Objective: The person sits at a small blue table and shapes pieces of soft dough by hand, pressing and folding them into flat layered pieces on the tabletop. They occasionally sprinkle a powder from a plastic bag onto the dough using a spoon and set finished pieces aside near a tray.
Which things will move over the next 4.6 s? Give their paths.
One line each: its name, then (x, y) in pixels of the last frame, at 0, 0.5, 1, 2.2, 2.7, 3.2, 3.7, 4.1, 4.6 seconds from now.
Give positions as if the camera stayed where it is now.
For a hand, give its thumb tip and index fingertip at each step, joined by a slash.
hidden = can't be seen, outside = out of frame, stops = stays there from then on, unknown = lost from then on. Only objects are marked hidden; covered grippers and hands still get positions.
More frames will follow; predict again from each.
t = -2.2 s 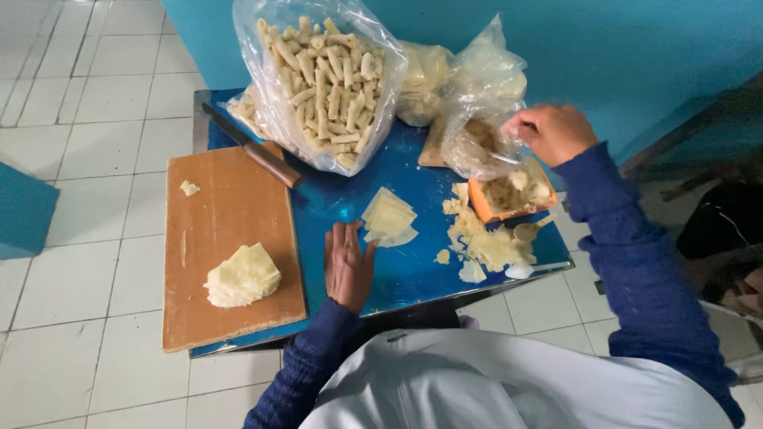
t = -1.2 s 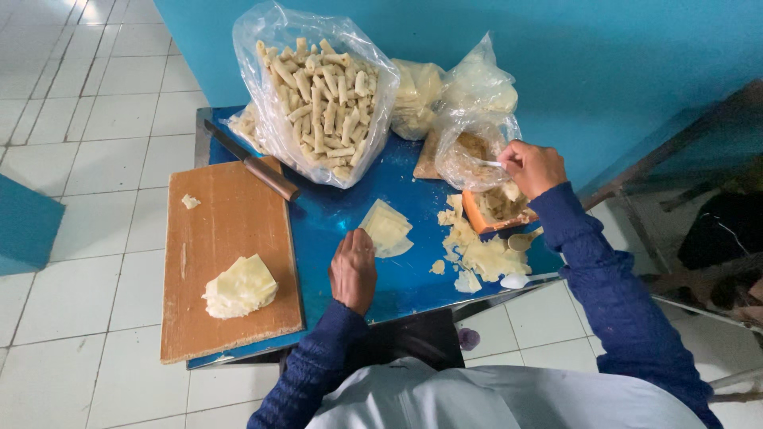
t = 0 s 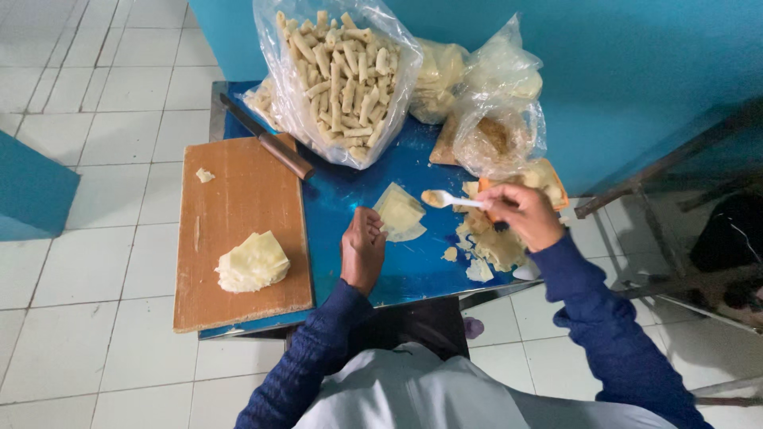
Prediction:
small white plastic spoon: (457, 201) (418, 226) (457, 193) (502, 152) stops
left hand: (384, 233)/(376, 220) (384, 232)/(377, 218) (387, 230)/(381, 216) (390, 248)/(391, 226) (392, 222)/(394, 224) (391, 231)/(394, 223) (391, 219)/(391, 220) (389, 216)/(391, 216) (386, 228)/(387, 211)
right hand: (487, 204)/(481, 200) (448, 230)/(440, 225) (494, 208)/(486, 202) (415, 239)/(408, 229) (406, 215)/(409, 212) (407, 229)/(401, 222) (404, 223)/(400, 219) (405, 229)/(399, 218) (395, 218)/(399, 214)

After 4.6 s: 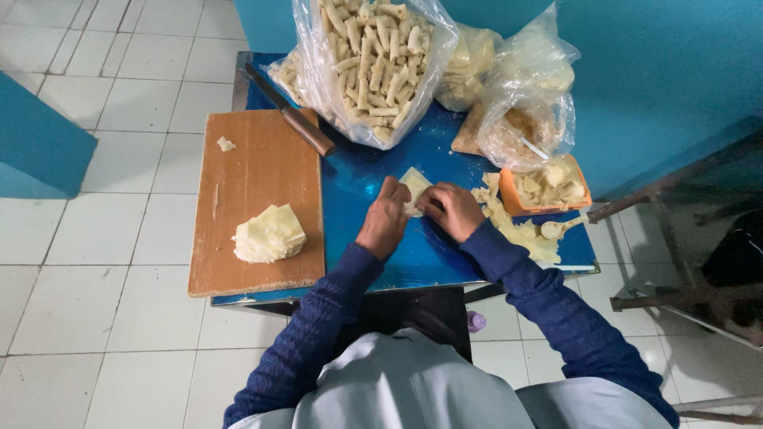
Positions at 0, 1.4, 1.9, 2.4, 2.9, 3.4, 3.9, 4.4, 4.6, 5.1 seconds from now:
small white plastic spoon: (533, 148) (533, 148) (533, 148) (533, 148) (533, 148) (533, 148) (533, 131) (538, 135) (537, 135) (546, 135)
thin pale dough wrapper: (414, 189) (414, 188) (412, 188) (411, 183) (435, 165) hidden hidden hidden hidden hidden
left hand: (407, 214)/(409, 197) (408, 195)/(410, 195) (397, 203)/(398, 189) (395, 230)/(403, 207) (398, 230)/(406, 205) (394, 231)/(417, 212) (398, 202)/(386, 190) (406, 193)/(389, 176) (404, 197)/(389, 179) (404, 199)/(398, 195)
right hand: (416, 205)/(420, 201) (417, 203)/(417, 197) (422, 212)/(415, 201) (429, 185)/(405, 156) (432, 156)/(425, 124) (529, 78)/(522, 88) (552, 128)/(553, 130) (548, 125)/(548, 123) (553, 127)/(552, 124) (557, 129)/(554, 125)

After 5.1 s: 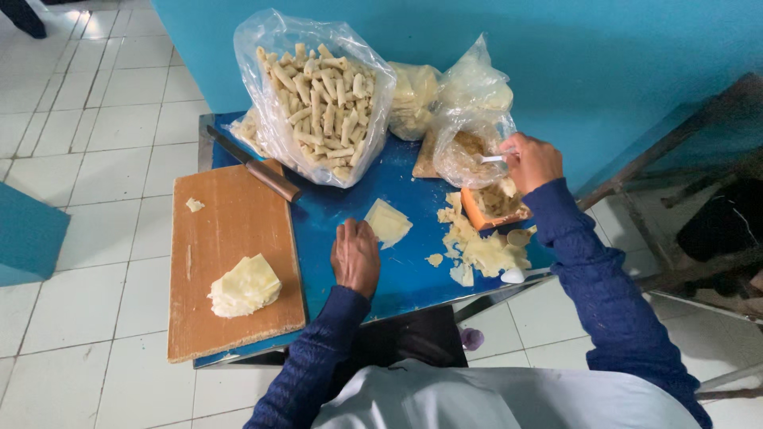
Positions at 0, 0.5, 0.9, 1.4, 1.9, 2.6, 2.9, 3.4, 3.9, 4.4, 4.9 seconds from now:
small white plastic spoon: (494, 158) (500, 151) (441, 198) (408, 227) (442, 192) (487, 167) stops
left hand: (375, 236)/(368, 234) (376, 235)/(372, 228) (375, 233)/(366, 223) (373, 237)/(365, 221) (368, 239)/(364, 218) (370, 241)/(366, 216) (370, 239)/(366, 215) (376, 233)/(378, 209) (379, 247)/(372, 221) (372, 233)/(377, 229) (376, 234)/(384, 225)
right hand: (502, 152)/(500, 149) (518, 146)/(515, 142) (467, 196)/(463, 191) (434, 230)/(423, 225) (479, 200)/(470, 196) (404, 229)/(407, 223) (402, 230)/(404, 225) (399, 237)/(394, 228) (393, 227)/(394, 225) stops

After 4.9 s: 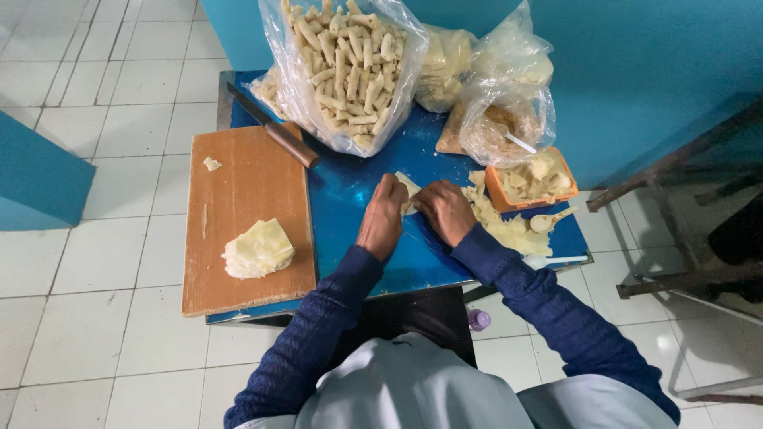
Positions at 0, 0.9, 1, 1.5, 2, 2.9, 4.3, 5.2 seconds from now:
thin pale dough wrapper: (408, 192) (403, 189) (404, 189) (401, 188) (398, 190) (400, 185) (399, 178) hidden
thin pale dough wrapper: hidden hidden hidden hidden hidden hidden (403, 198) (407, 223)
left hand: (395, 205)/(404, 196) (401, 188)/(405, 184) (401, 188)/(405, 189) (401, 193)/(400, 192) (394, 208)/(390, 194) (398, 202)/(398, 192) (393, 198)/(381, 188) (396, 224)/(387, 198)
right hand: (414, 200)/(413, 198) (409, 195)/(407, 191) (410, 200)/(406, 194) (404, 204)/(404, 195) (407, 198)/(402, 191) (404, 200)/(405, 192) (391, 176)/(378, 141) (523, 141)/(528, 132)

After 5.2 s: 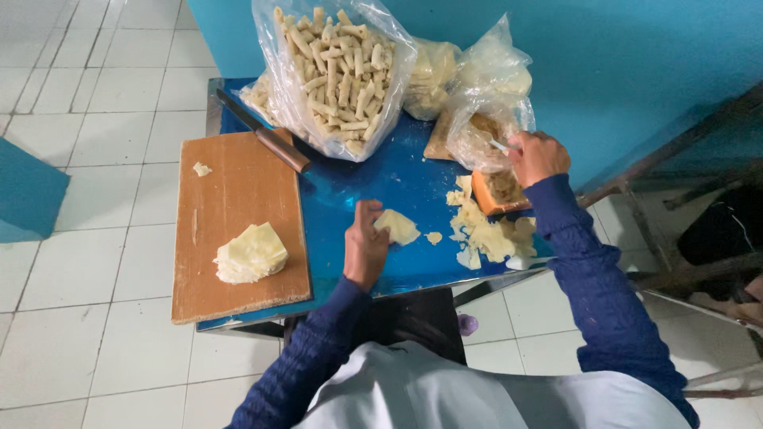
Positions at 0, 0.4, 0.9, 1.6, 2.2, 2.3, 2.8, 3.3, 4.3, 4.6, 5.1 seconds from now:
small white plastic spoon: (498, 145) (501, 143) (496, 145) (514, 140) (403, 251) (400, 253) (404, 253) (486, 147) (491, 159) stops
thin pale dough wrapper: (397, 226) (386, 241) (383, 242) (381, 242) (383, 243) (382, 244) (383, 242) (384, 241) (379, 240) (379, 238) (378, 234)
left hand: (387, 228)/(378, 203) (374, 252)/(366, 221) (368, 258)/(361, 233) (364, 257)/(355, 235) (369, 260)/(356, 237) (370, 260)/(359, 238) (371, 256)/(364, 235) (373, 260)/(367, 240) (367, 256)/(369, 247) (369, 253)/(372, 250) (372, 241)/(374, 240)
right hand: (506, 148)/(510, 140) (518, 137)/(520, 138) (502, 147)/(506, 146) (529, 143)/(529, 142) (425, 250)/(425, 247) (425, 252)/(421, 249) (434, 251)/(425, 248) (500, 149)/(495, 140) (404, 255)/(393, 237) (396, 259)/(393, 245) (385, 242)/(383, 234)

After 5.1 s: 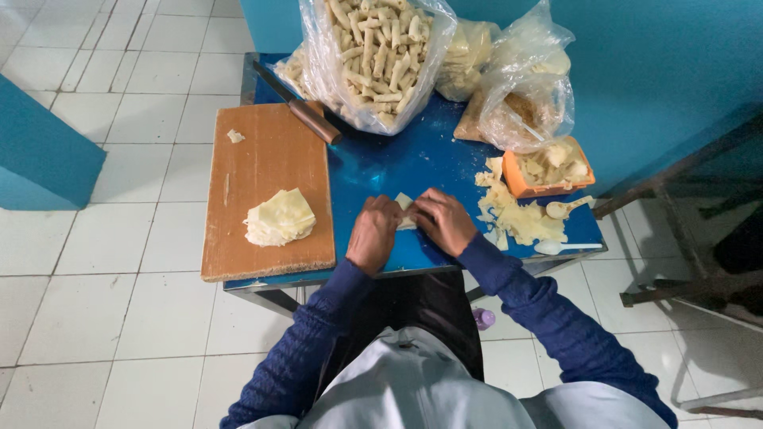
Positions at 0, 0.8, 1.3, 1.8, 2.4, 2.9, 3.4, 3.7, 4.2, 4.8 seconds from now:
small white plastic spoon: (532, 131) (532, 131) (532, 131) (532, 131) (529, 130) (527, 129) (534, 118) (534, 120) (537, 125) (549, 118)
left hand: (399, 214)/(401, 213) (398, 216)/(401, 214) (389, 208)/(391, 204) (393, 220)/(384, 203) (391, 222)/(384, 212) (397, 215)/(395, 200) (403, 216)/(397, 193) (395, 224)/(388, 193) stops
right hand: (411, 217)/(409, 209) (409, 223)/(409, 218) (420, 230)/(407, 208) (423, 193)/(387, 156) (440, 2)/outside (527, 123)/(532, 121) (546, 113)/(543, 114) (538, 109)/(542, 109) (543, 125)/(546, 123) (565, 113)/(559, 120)

